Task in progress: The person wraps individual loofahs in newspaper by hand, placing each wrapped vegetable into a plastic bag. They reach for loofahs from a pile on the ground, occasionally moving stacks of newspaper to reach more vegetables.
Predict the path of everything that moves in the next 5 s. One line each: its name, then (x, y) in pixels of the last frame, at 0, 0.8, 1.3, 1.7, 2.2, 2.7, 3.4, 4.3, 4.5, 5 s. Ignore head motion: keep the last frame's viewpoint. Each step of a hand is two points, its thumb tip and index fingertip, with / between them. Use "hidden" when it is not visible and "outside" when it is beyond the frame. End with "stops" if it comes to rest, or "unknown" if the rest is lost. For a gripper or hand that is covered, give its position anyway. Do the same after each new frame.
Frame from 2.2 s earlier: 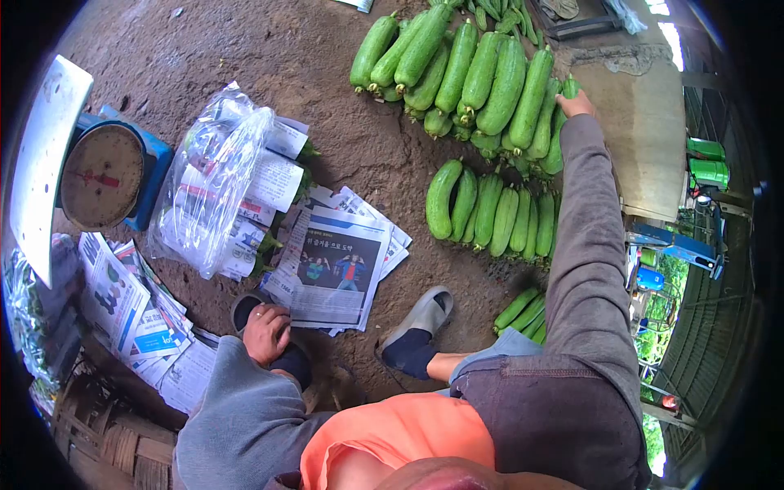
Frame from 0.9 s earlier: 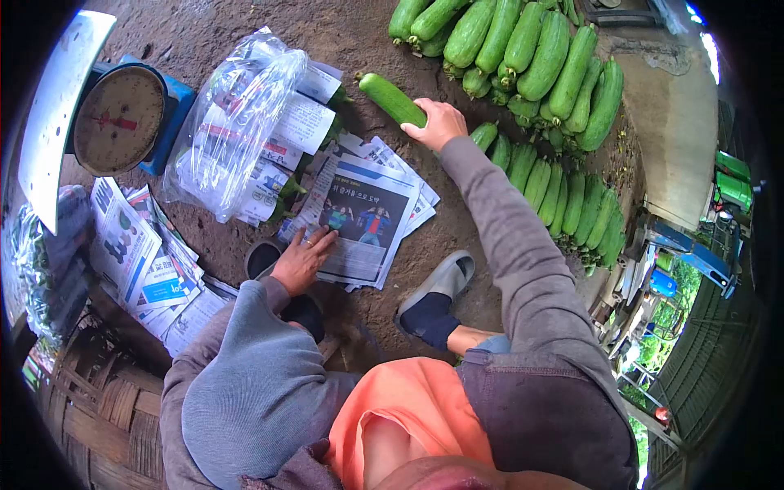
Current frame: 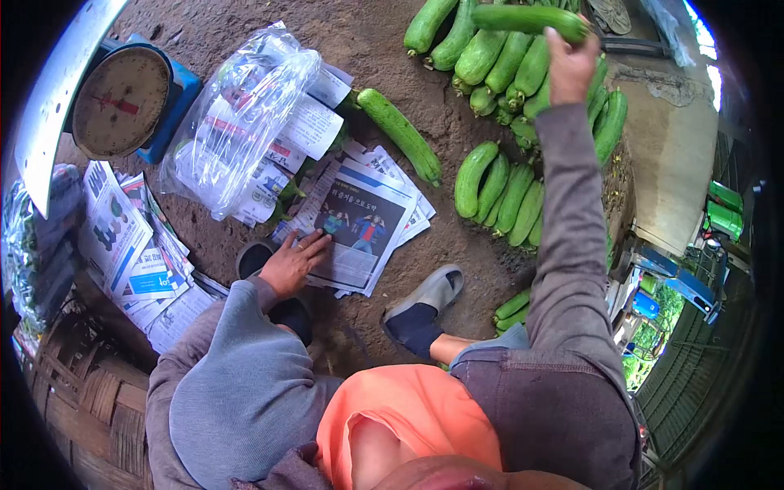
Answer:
long green loofah: (529, 20) (428, 126) stops
green loofah: hidden hidden hidden (354, 218) (343, 253) (350, 247) (355, 226) (323, 217) (321, 195) (251, 155)
newspaper sheet with dark blue photo: (356, 228) (356, 228) (356, 228) (356, 228) (353, 225) (360, 225) (358, 217) (325, 220) (323, 196) (251, 154)
left hand: (304, 280)/(326, 252) (305, 280)/(315, 259) (303, 284)/(306, 278) (307, 285)/(306, 279) (308, 279)/(309, 271) (313, 273)/(317, 266) (336, 215)/(340, 204) (334, 221)/(328, 213) (265, 197)/(242, 164) (234, 196)/(224, 163)
right hand: (546, 29)/(568, 17) (422, 30)/(414, 17) (498, 28)/(505, 19) (348, 242)/(359, 201) (357, 288)/(361, 283) (360, 279)/(369, 272) (358, 256)/(359, 240) (332, 260)/(346, 212) (336, 225)/(345, 181) (250, 181)/(256, 152)

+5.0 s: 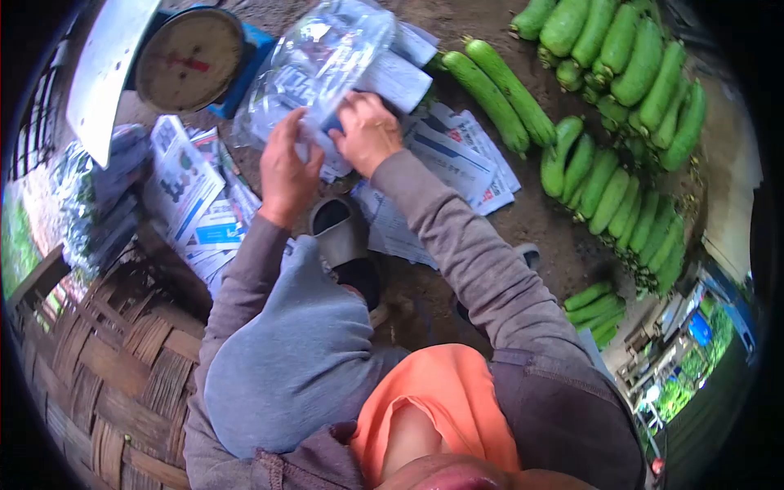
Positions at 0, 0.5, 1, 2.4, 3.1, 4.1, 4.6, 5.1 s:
green loofah: (333, 108) (350, 125) stops
newspaper sheet with dark blue photo: (333, 108) (352, 126) stops
left hand: (314, 146)/(305, 112) (376, 244)/(390, 235) (379, 248)/(388, 228) (276, 303)/(271, 317) (338, 293)/(340, 265) (526, 250)/(521, 213) (560, 313)/(563, 295) (562, 317)/(565, 301)
right hand: (331, 133)/(339, 106) (557, 158)/(564, 149) (576, 108)/(580, 98) (604, 241)/(603, 225) (558, 192)/(557, 176) (505, 446)/(515, 425) (527, 439)/(538, 418) (540, 445)/(553, 427)

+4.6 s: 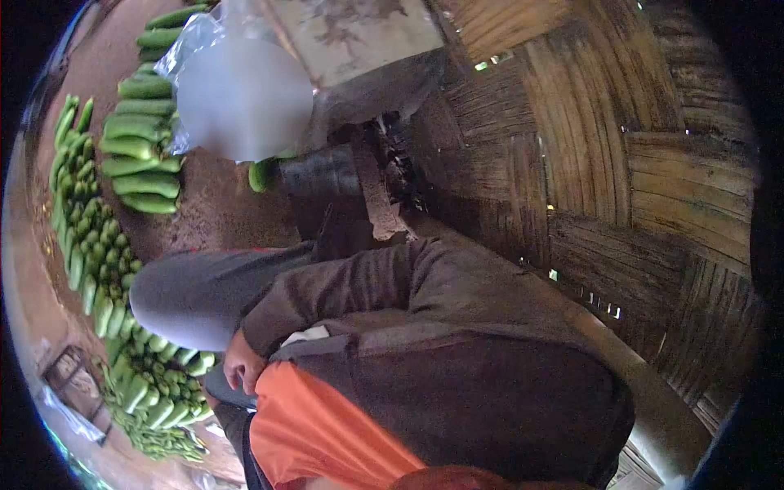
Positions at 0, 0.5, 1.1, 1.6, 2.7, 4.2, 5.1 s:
left hand: (209, 347)/(205, 344) (197, 315)/(194, 312) (195, 324)/(191, 320) (304, 423)/(302, 424) (310, 441)/(304, 446) (315, 372)/(299, 376) (317, 370)/(301, 372)
right hand: (247, 397)/(235, 390) (221, 378)/(206, 371) (227, 388)/(213, 382) (251, 386)/(242, 384) (196, 422)/(193, 421) (189, 416)/(197, 423) (257, 389)/(254, 393)

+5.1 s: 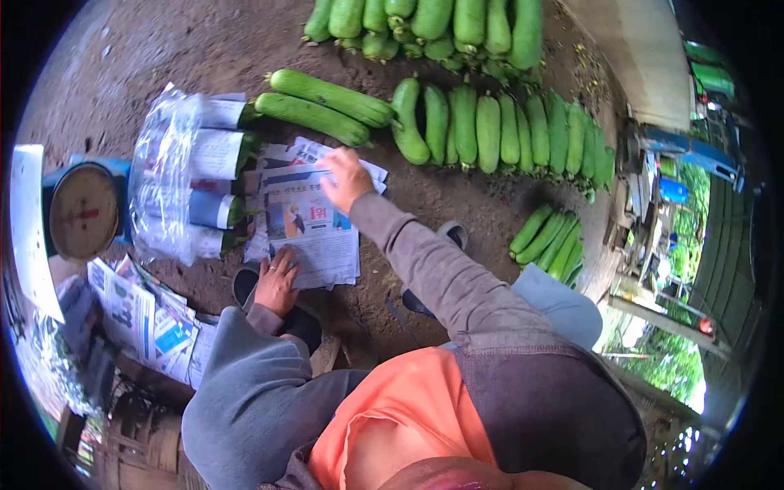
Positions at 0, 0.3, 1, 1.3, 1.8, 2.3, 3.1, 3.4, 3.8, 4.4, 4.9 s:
green loofah: (557, 132) (557, 132) (557, 132) (558, 119) (568, 112) (383, 193) (317, 223) (311, 228) (306, 209) (277, 240) (238, 211)
newspaper sheet with red number ad: (311, 223) (308, 213) (313, 206) (313, 206) (313, 206) (313, 206) (311, 198) (307, 201) (308, 194) (283, 240) (242, 216)
left hand: (294, 293)/(299, 266) (297, 294)/(299, 255) (296, 286)/(303, 251) (296, 286)/(303, 250) (299, 292)/(304, 246) (300, 287)/(305, 241) (295, 274)/(291, 263) (283, 262)/(280, 259) (275, 224)/(270, 215) (277, 240)/(282, 214) (208, 176)/(223, 150)
right hand: (323, 181)/(319, 167) (374, 183)/(372, 173) (578, 132)/(584, 126) (548, 107)/(557, 86) (570, 100)/(576, 74) (434, 181)/(427, 168) (339, 263)/(333, 254) (339, 253)/(332, 249) (319, 233)/(302, 216) (295, 262)/(297, 215) (247, 228)/(243, 181)

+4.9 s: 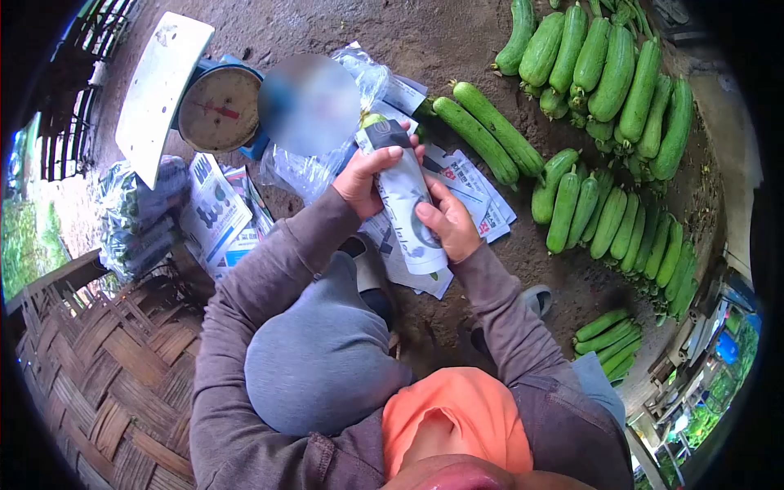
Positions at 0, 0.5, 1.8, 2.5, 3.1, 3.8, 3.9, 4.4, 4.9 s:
green loofah: (401, 190) (446, 120) (379, 85) (379, 85) (379, 85) hidden hidden hidden hidden
newspaper sheet with red number ad: (403, 196) (448, 122) (379, 85) (379, 85) (379, 85) hidden hidden hidden hidden
green loofah: (609, 223) (609, 223) (609, 223) (605, 226) (562, 288) (447, 232) (447, 232) (447, 232) (436, 229)
clear plastic bag: (318, 122) (321, 120) (315, 159) stops
left hand: (399, 149)/(413, 132) (387, 108)/(362, 73) (390, 272)/(405, 257) (392, 278)/(422, 246) (399, 275)/(428, 246) (388, 271)/(404, 247) (387, 271)/(402, 249) (397, 281)/(402, 271) (405, 284)/(412, 278)
right hand: (412, 210)/(414, 166) (448, 158)/(475, 123) (645, 253)/(651, 251) (602, 200)/(621, 177) (591, 316)/(599, 280) (435, 302)/(428, 283) (433, 295)/(429, 275) (431, 291)/(430, 283) (457, 256)/(458, 226)

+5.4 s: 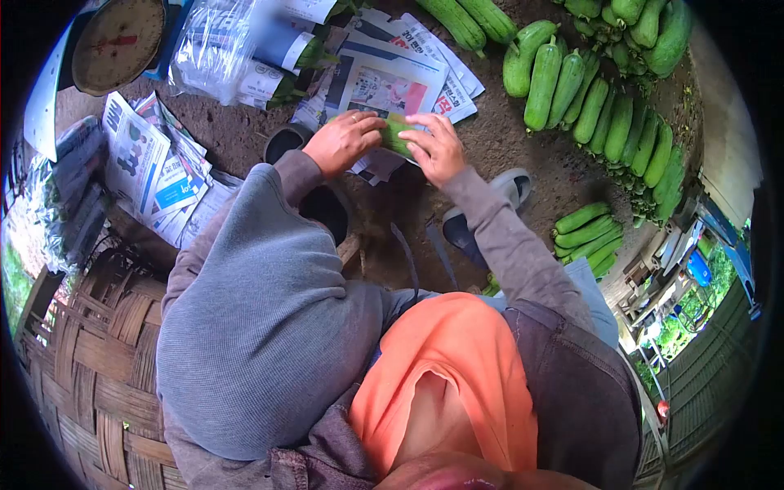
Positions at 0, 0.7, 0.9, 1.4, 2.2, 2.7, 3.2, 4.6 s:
green loofah: (392, 132) (358, 101) (363, 129) (342, 116) (236, 110) (216, 122) (191, 102) (213, 109)
newspaper sheet with pink picture: (386, 96) (359, 94) (362, 129) (343, 112) (235, 110) (214, 123) (189, 102) (210, 108)
newspaper sheet with red headline and shoe ad: (446, 88) (446, 88) (446, 88) (446, 88) (446, 88) (446, 88) (446, 88) (409, 109)
clear plastic bag: (220, 43) (220, 43) (220, 43) (220, 43) (203, 36) (206, 32) (215, 36) (230, 5)
left hand: (372, 144)/(377, 136) (361, 133)/(363, 136) (359, 129)/(369, 120) (323, 109)/(318, 82) (210, 119)/(203, 116) (201, 123)/(195, 119) (201, 133)/(196, 130) (341, 175)/(367, 135)
right hand: (407, 147)/(406, 138) (383, 133)/(373, 100) (367, 151)/(377, 113) (353, 143)/(362, 105) (245, 134)/(248, 95) (239, 153)/(214, 110) (210, 131)/(190, 110) (585, 51)/(606, 52)

